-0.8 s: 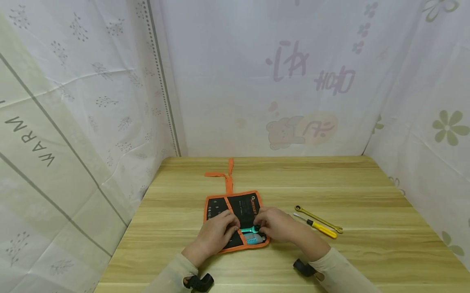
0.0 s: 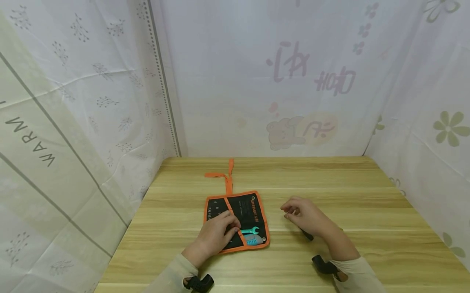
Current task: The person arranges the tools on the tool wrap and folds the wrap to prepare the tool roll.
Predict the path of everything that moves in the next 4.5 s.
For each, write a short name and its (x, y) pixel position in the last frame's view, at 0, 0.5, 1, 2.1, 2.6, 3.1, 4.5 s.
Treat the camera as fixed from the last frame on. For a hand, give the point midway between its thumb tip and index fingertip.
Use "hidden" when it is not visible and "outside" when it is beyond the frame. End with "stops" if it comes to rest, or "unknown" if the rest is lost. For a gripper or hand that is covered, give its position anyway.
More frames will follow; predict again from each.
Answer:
gold combination wrench: (322, 221) (322, 221) (322, 221) (322, 221) (315, 217) stops
right hand: (278, 215) (287, 212) (301, 209) (322, 217) (321, 223) (320, 224) (316, 219)

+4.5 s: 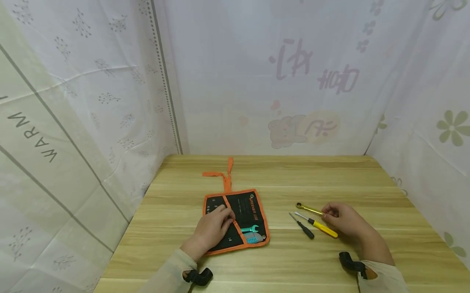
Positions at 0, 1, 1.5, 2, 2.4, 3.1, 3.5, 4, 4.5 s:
gold combination wrench: (317, 212) (311, 207) (303, 205) (293, 203) (286, 204) (274, 208) (267, 211) (261, 214) (256, 215)
right hand: (317, 217) (310, 211) (302, 210) (292, 208) (285, 209) (273, 211) (266, 214) (260, 217) (255, 218)

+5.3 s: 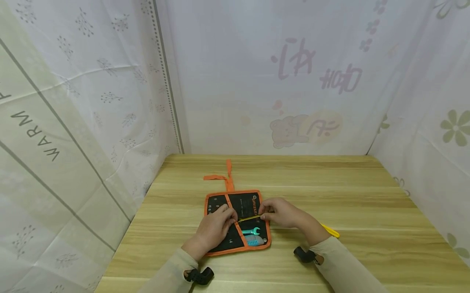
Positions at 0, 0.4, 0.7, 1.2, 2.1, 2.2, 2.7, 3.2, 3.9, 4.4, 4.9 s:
right hand: (255, 218) (253, 218) (247, 222) (247, 223) (263, 224) (263, 224) (258, 223) (252, 224) (247, 224) stops

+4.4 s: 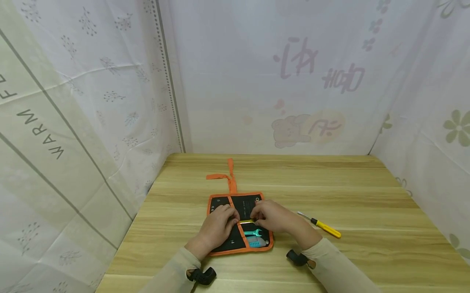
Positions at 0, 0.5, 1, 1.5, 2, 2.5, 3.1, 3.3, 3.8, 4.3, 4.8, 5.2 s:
yellow-handled screwdriver: (322, 225) (322, 225) (322, 225) (322, 225) (322, 225) (322, 225) (323, 221) (324, 221) (322, 220) (318, 217) (308, 209) (297, 203)
right hand: (247, 224) (248, 224) (252, 224) (258, 223) (277, 216) (305, 212) (322, 227) (323, 230) (322, 232) (321, 226) (313, 216) (301, 212)

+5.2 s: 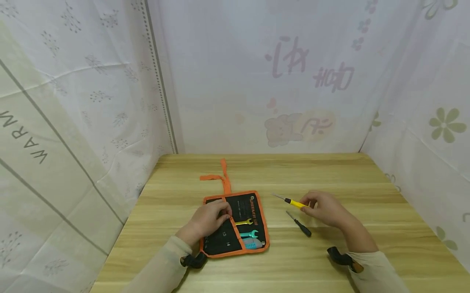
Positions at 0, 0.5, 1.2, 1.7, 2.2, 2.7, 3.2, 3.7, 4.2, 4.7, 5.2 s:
yellow-handled screwdriver: (296, 203) (282, 202) (266, 206) (258, 209) (253, 210) (246, 213) (243, 214) (242, 213) (241, 213) stops
right hand: (296, 210) (281, 208) (266, 209) (258, 211) (252, 213) (244, 216) (241, 216) (240, 215) (238, 215) (235, 216) (234, 217)

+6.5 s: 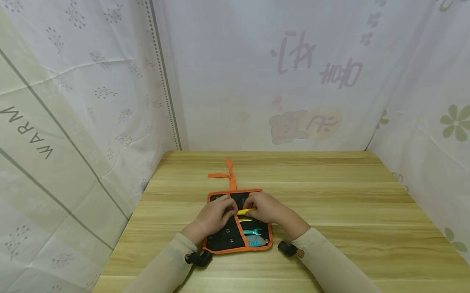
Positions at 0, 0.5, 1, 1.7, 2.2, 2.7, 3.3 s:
right hand: (238, 215) (242, 214) (251, 211) (270, 209) (286, 207) (298, 215) (301, 227)

